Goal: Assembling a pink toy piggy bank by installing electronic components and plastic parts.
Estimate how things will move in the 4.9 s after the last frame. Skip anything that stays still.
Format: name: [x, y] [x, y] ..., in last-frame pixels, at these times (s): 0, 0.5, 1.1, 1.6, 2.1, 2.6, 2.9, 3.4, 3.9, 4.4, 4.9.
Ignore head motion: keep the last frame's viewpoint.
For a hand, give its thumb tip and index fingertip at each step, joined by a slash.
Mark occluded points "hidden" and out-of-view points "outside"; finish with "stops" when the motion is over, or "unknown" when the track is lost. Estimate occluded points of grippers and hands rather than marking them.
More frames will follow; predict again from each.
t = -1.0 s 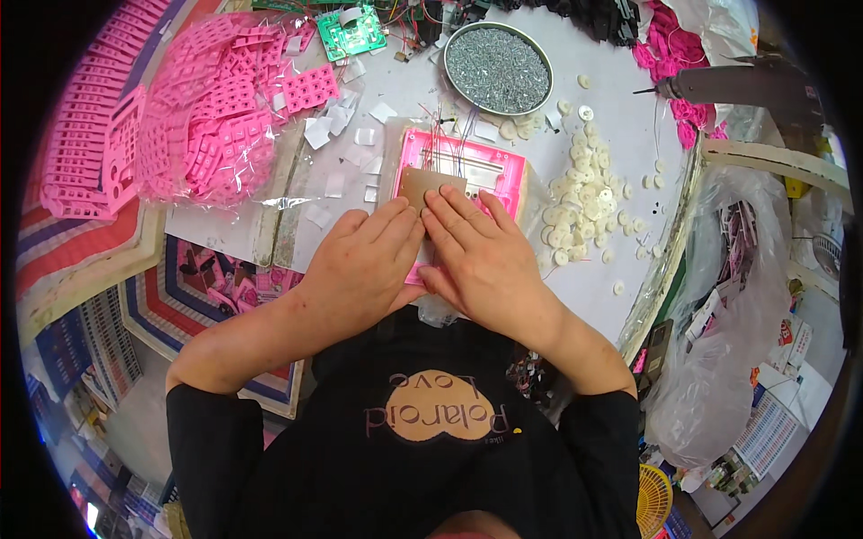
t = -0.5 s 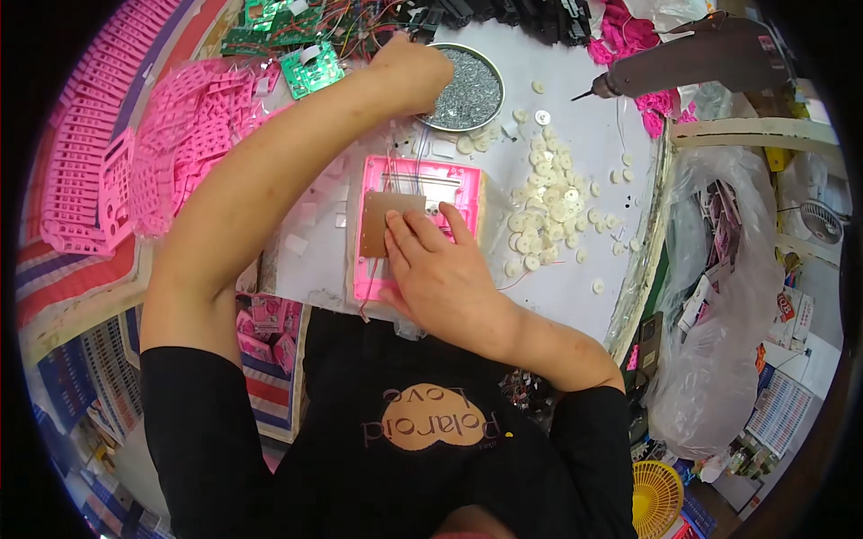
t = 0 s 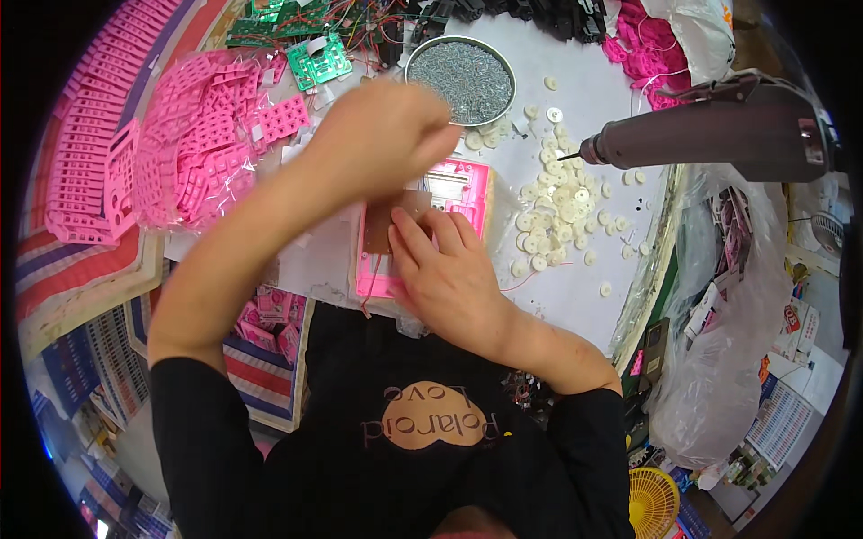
gray electric screwdriver: [715, 133] [709, 85] [582, 237] [549, 254] [494, 295] [668, 180] [687, 195] [667, 222] [653, 207] [580, 194] [530, 202]
left hand: [442, 129]/[416, 136] [395, 241]/[396, 238] [398, 252]/[396, 246] [386, 253]/[394, 207] [382, 239]/[394, 206] [463, 92]/[460, 85] [472, 82]/[462, 82] [450, 216]/[444, 212] [450, 126]/[445, 117] [449, 82]/[449, 84] [385, 189]/[387, 179]
right hand: [401, 282]/[402, 228] [718, 91]/[707, 54] [428, 267]/[441, 233] [402, 267]/[420, 233] [359, 292]/[373, 268] [586, 198]/[555, 139] [611, 181]/[618, 147] [554, 206]/[573, 158] [545, 187]/[561, 150] [452, 187]/[472, 158] [413, 202]/[436, 183]

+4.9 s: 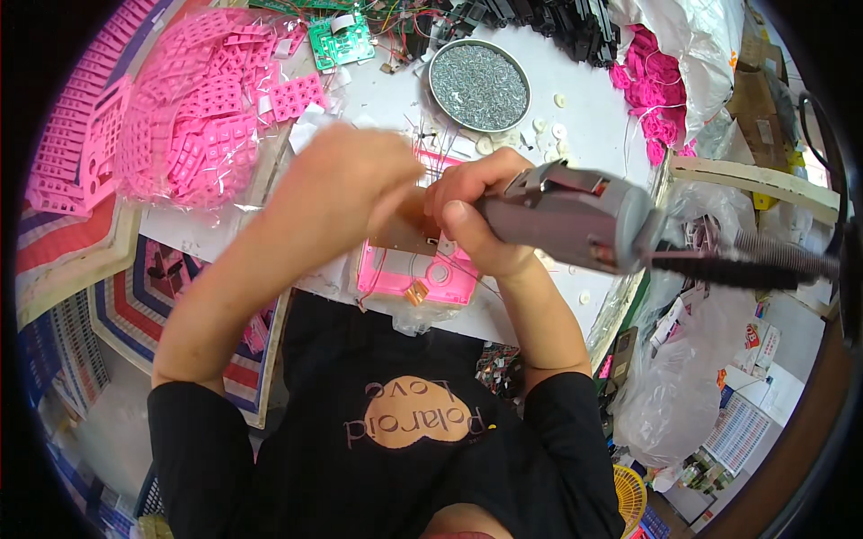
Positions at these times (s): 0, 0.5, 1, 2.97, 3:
gray electric screwdriver: [553, 216] [604, 243] [525, 200] [698, 171] [698, 171]
small copper-colored wired component: [417, 291] [417, 291] [417, 291] [401, 234] [402, 236]
left hand: [403, 184]/[406, 174] [395, 236]/[392, 221] [360, 257]/[351, 245] [392, 243]/[395, 223] [391, 244]/[394, 227]
right hand: [442, 202]/[466, 186] [476, 246]/[485, 199] [374, 196]/[399, 178] [416, 242]/[416, 229] [416, 243]/[415, 230]

